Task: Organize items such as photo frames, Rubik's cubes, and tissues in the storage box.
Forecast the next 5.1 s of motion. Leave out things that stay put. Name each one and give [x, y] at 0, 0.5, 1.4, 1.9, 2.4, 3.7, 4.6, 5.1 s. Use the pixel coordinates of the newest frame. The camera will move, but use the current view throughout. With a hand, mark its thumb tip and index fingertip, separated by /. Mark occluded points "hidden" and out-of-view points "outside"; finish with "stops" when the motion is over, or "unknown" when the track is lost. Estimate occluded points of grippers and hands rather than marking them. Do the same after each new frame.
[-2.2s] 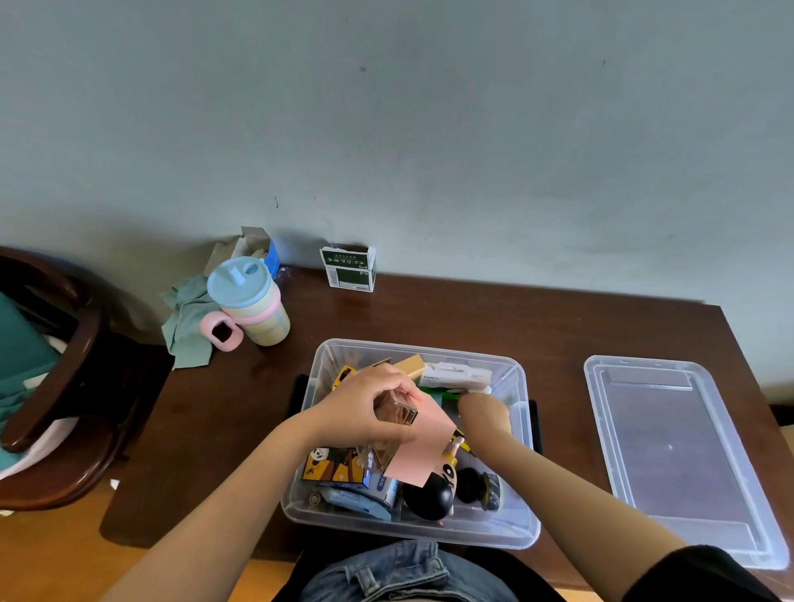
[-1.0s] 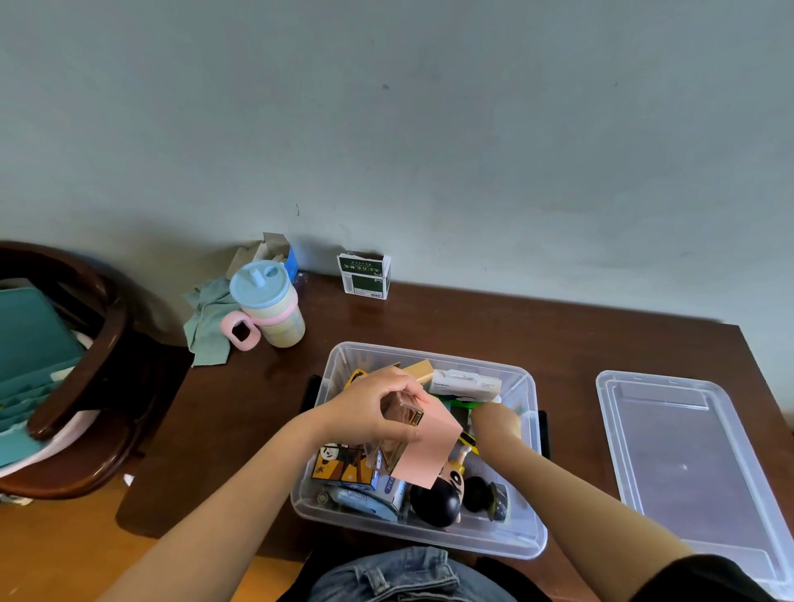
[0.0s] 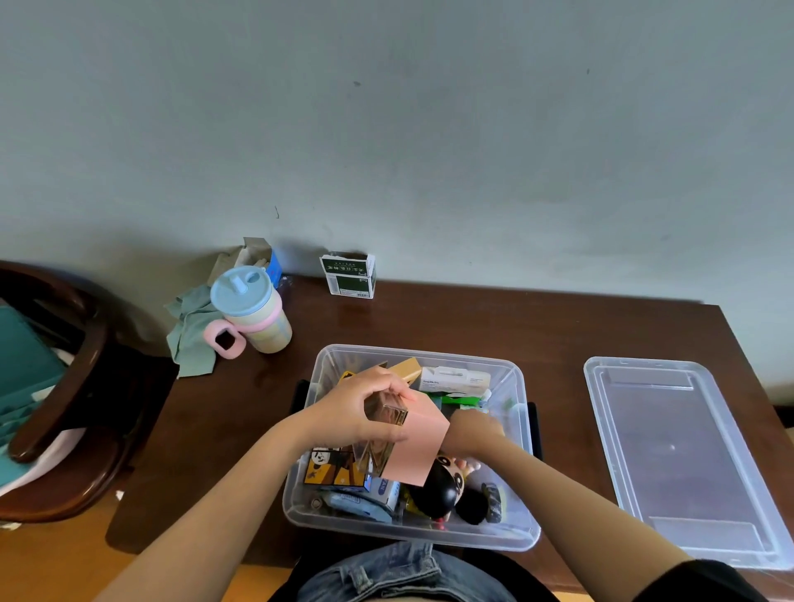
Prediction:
pink-roofed miniature house box: [408, 437] [407, 437] [409, 439] [407, 439] [408, 439] [403, 432] [380, 439] [356, 429]
yellow utility knife: [457, 447] [457, 447] [457, 447] [457, 447] [447, 448] [354, 490] stops
left hand: [410, 432]/[417, 397] [411, 431]/[416, 396] [413, 432]/[418, 398] [412, 433]/[417, 397] [411, 434]/[416, 398] [404, 417]/[411, 389] [384, 424]/[392, 396] [358, 414]/[368, 390]
right hand: [442, 441]/[456, 450] [446, 443]/[448, 444] [489, 421]/[478, 431] [484, 424]/[475, 431] [477, 448]/[470, 442] [441, 468]/[437, 473] [472, 484]/[459, 469] [447, 441]/[428, 441]

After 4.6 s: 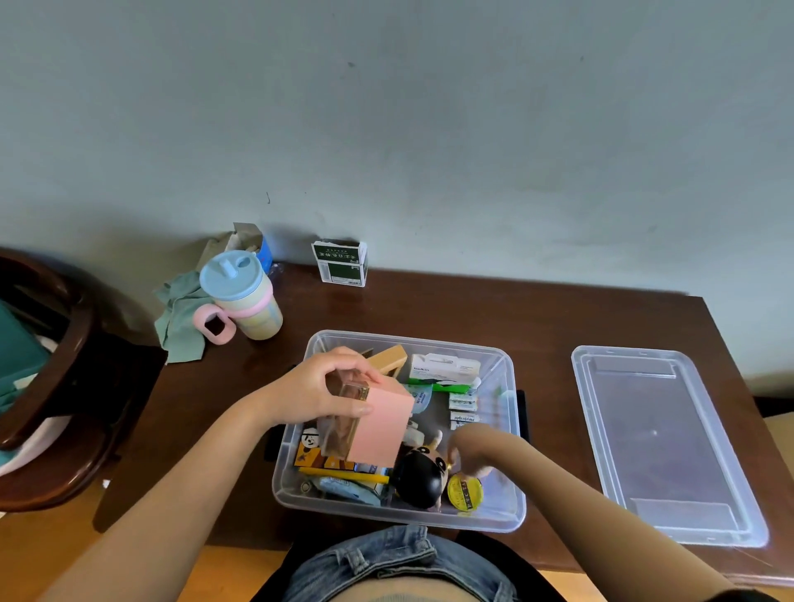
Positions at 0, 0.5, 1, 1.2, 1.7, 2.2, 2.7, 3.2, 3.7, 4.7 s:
pink-roofed miniature house box: [371, 421] [348, 411] [347, 399] [347, 397] [352, 404] [353, 404] [353, 404] [356, 404] [357, 405] [340, 418]
small white handheld fan: [413, 437] [413, 437] [413, 437] [413, 437] [413, 437] [413, 437] [413, 437] [413, 437] [413, 437] [432, 390]
light blue tissue packet: [419, 397] [419, 397] [399, 394] [405, 387] [403, 378] [401, 378] [399, 404] stops
left hand: [375, 406]/[383, 379] [349, 396]/[359, 373] [340, 380]/[354, 357] [343, 374]/[352, 349] [346, 379]/[352, 351] [345, 382]/[353, 354] [345, 384]/[355, 356] [347, 388]/[356, 357] [345, 390]/[356, 360] [332, 401]/[339, 367]
right hand: [461, 467]/[448, 453] [437, 426]/[418, 426] [404, 420]/[413, 427] [393, 425]/[382, 421] [379, 421]/[375, 414] [389, 419]/[407, 424] [482, 416]/[474, 417] [477, 422]/[468, 424] [447, 428]/[443, 427] [448, 381]/[451, 379]

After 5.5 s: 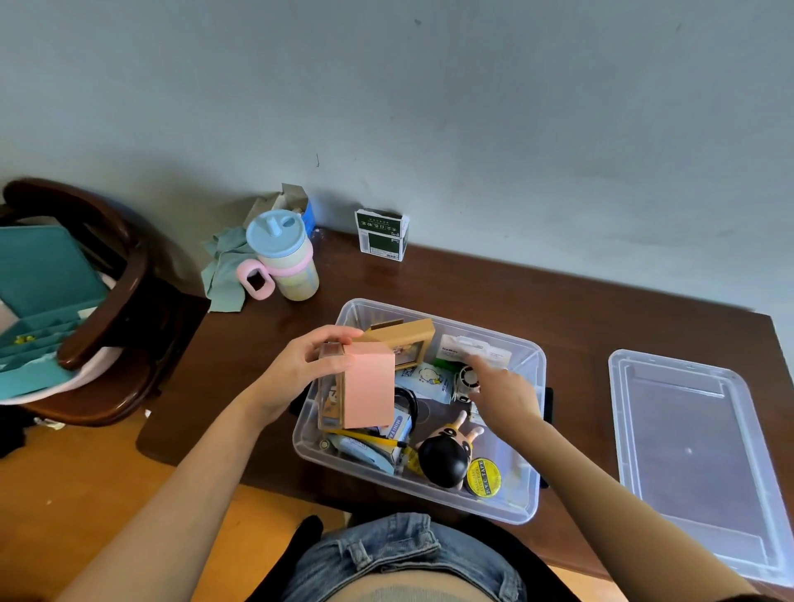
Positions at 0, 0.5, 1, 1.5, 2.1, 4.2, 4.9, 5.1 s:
black-haired doll in red shirt: [447, 454] [447, 454] [447, 454] [447, 454] [445, 473] [458, 463] stops
left hand: [351, 358]/[366, 337] [350, 368]/[364, 343] [360, 376]/[369, 343] [363, 343]/[368, 340] [466, 476]/[471, 437] [470, 475]/[456, 435] [459, 486]/[453, 437] [460, 487]/[458, 440]
right hand: [477, 387]/[466, 351] [423, 400]/[413, 405] [419, 415]/[411, 412] [472, 414]/[492, 427] [501, 411]/[494, 404] [414, 403]/[417, 409] [487, 430]/[484, 420] [485, 427]/[483, 418]

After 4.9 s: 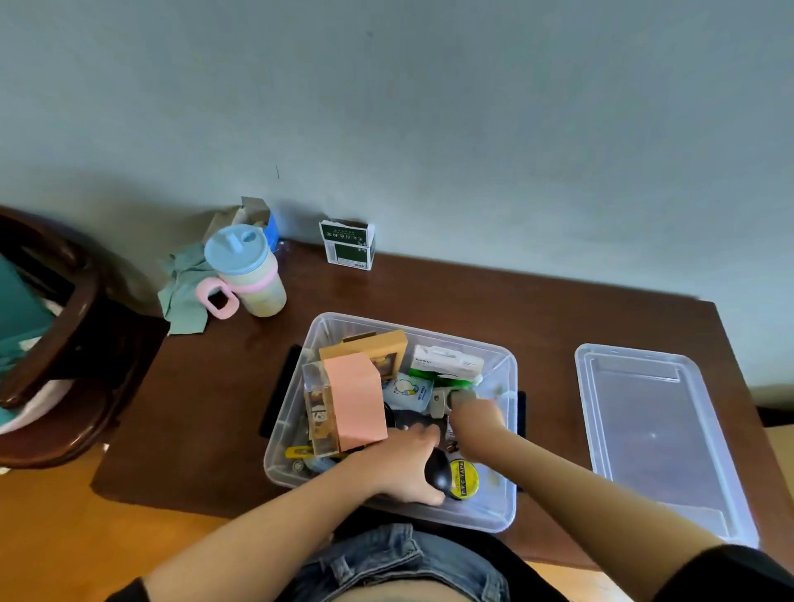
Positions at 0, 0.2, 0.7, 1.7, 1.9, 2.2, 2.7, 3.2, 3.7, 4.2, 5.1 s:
black-haired doll in red shirt: [437, 468] [439, 466] [433, 427] [414, 381] [400, 338] [371, 315] [377, 325] [377, 325] [383, 337] stops
tape roll with yellow label: [463, 479] [463, 479] [459, 458] [448, 459] [438, 414] [432, 386] [408, 380] stops
left hand: [440, 494]/[431, 444] [441, 495]/[436, 447] [447, 424]/[436, 402] [420, 387]/[423, 350] [406, 335]/[401, 302] [371, 307]/[357, 280] [373, 317]/[363, 292] [375, 318]/[363, 292] [382, 334]/[376, 302] stops
right hand: [465, 434]/[461, 423] [462, 431]/[460, 421] [453, 444]/[455, 429] [440, 466]/[461, 459] [434, 427]/[454, 421] [422, 397]/[436, 372] [413, 430]/[411, 439] [383, 468]/[399, 468] [458, 433]/[461, 430] [474, 445]/[465, 441] [437, 444]/[453, 431]

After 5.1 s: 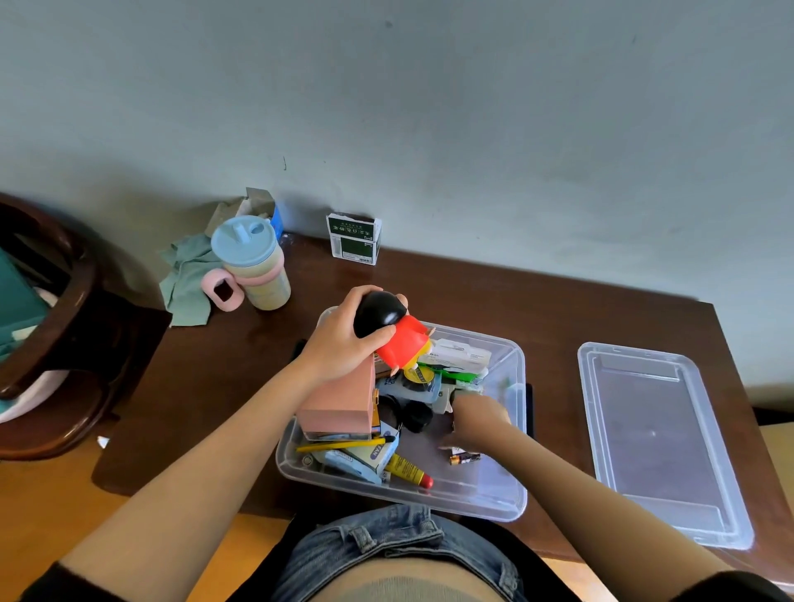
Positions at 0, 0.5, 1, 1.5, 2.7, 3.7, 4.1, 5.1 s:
small white handheld fan: [450, 398] [450, 398] [450, 398] [450, 394] [428, 409] stops
right hand: [443, 439]/[459, 426] [474, 442]/[465, 436] [468, 447]/[459, 424] [467, 392]/[489, 366] [473, 452]/[471, 444] [386, 476]/[390, 471] [395, 478]/[418, 490] [438, 461]/[436, 463]

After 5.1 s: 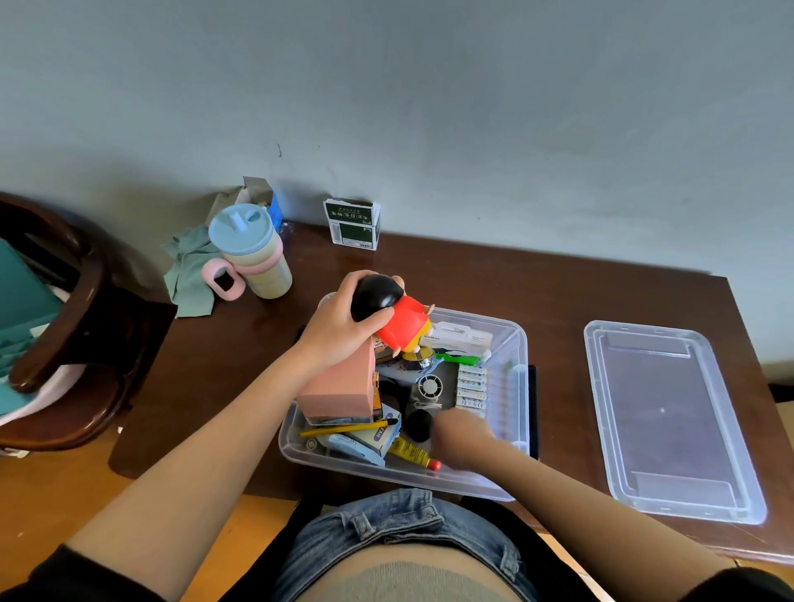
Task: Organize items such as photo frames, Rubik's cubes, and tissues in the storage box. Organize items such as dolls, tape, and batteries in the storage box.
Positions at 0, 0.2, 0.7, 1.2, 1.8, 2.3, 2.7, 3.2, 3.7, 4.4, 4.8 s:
pink-roofed miniature house box: [337, 389] [337, 389] [337, 389] [337, 389] [337, 389] [337, 389] [337, 389] [337, 389] [337, 389] [400, 361] [415, 353]
black-haired doll in red shirt: [392, 313] [392, 313] [393, 311] [392, 313] [391, 313] [393, 315] [393, 314] [394, 315] [439, 356] [478, 355] [511, 354]
white battery: hidden hidden hidden hidden hidden [455, 447] [461, 450] [470, 454] stops
left hand: [389, 307]/[382, 278] [393, 308]/[383, 278] [391, 307]/[382, 277] [392, 310]/[382, 281] [391, 309]/[383, 280] [393, 307]/[383, 278] [392, 307]/[383, 277] [399, 312]/[388, 274] [444, 371]/[454, 309] [408, 359]/[418, 298] [424, 344]/[428, 298]
right hand: [442, 442]/[441, 444] [409, 433]/[404, 435] [408, 431]/[411, 432] [397, 453]/[403, 449] [454, 449]/[464, 444] [470, 442]/[469, 438] [461, 435]/[461, 434] [433, 417]/[452, 416] [428, 387]/[446, 343] [464, 366]/[492, 347] [502, 354]/[517, 342]

